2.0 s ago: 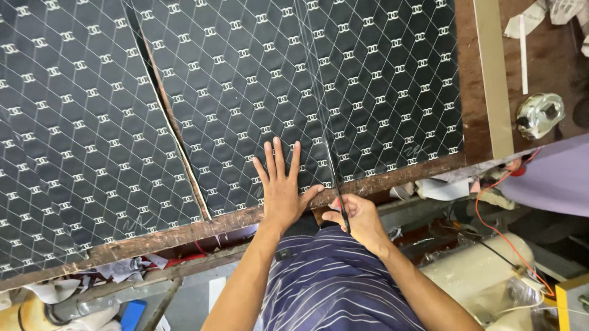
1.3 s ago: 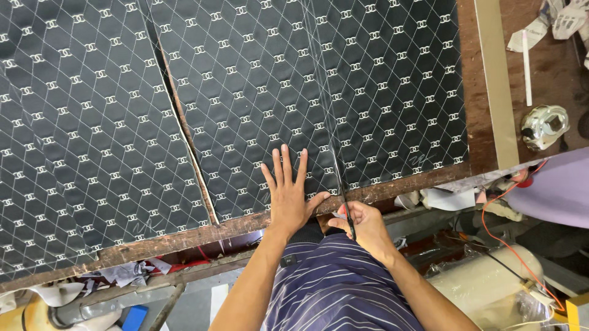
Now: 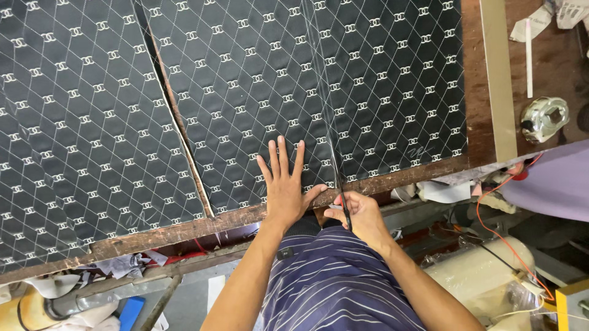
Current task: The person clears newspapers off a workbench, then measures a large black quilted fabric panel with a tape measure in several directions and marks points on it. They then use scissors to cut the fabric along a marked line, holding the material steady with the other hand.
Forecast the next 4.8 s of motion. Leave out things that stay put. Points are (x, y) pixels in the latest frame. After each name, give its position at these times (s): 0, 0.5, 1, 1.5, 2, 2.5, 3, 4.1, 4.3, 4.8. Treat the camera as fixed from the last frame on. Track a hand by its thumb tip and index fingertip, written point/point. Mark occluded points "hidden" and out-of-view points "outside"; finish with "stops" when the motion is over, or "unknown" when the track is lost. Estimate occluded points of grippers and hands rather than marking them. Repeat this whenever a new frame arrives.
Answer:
scissors with red and black handles: (341, 188) (341, 183) (338, 169) (335, 158) (331, 140) (327, 112) (320, 75) (305, 4) outside outside
right hand: (327, 213)/(334, 205) (325, 204)/(334, 198) (322, 190)/(331, 184) (322, 178)/(328, 172) (315, 158)/(323, 153) (309, 131)/(319, 128) (303, 95)/(312, 93) (288, 24)/(300, 28) (287, 16)/(299, 21) outside

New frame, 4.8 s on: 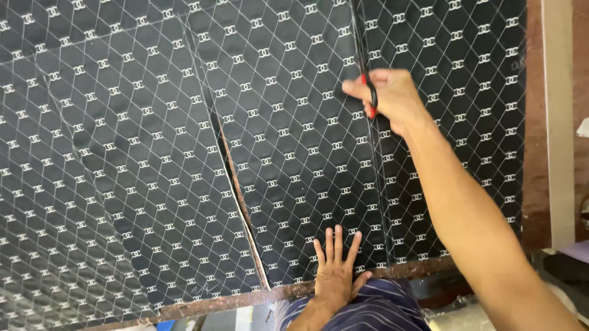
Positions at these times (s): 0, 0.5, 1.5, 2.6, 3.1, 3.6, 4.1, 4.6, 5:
scissors with red and black handles: (364, 70) (363, 57) (400, 214) (396, 291) (396, 290) (394, 282) (395, 271) (392, 256) (389, 240)
left hand: (372, 272)/(358, 232) (372, 273)/(357, 233) (365, 262)/(355, 229) (385, 258)/(381, 254) (386, 256)/(380, 254) (384, 256)/(379, 253) (382, 257)/(377, 252) (381, 260)/(376, 254) (377, 263)/(378, 258)
right hand: (346, 86)/(356, 90) (342, 72)/(354, 76) (400, 242)/(402, 239) (387, 321)/(390, 308) (385, 319)/(391, 310) (382, 309)/(389, 299) (382, 297)/(389, 287) (379, 280)/(386, 273) (377, 262)/(383, 256)

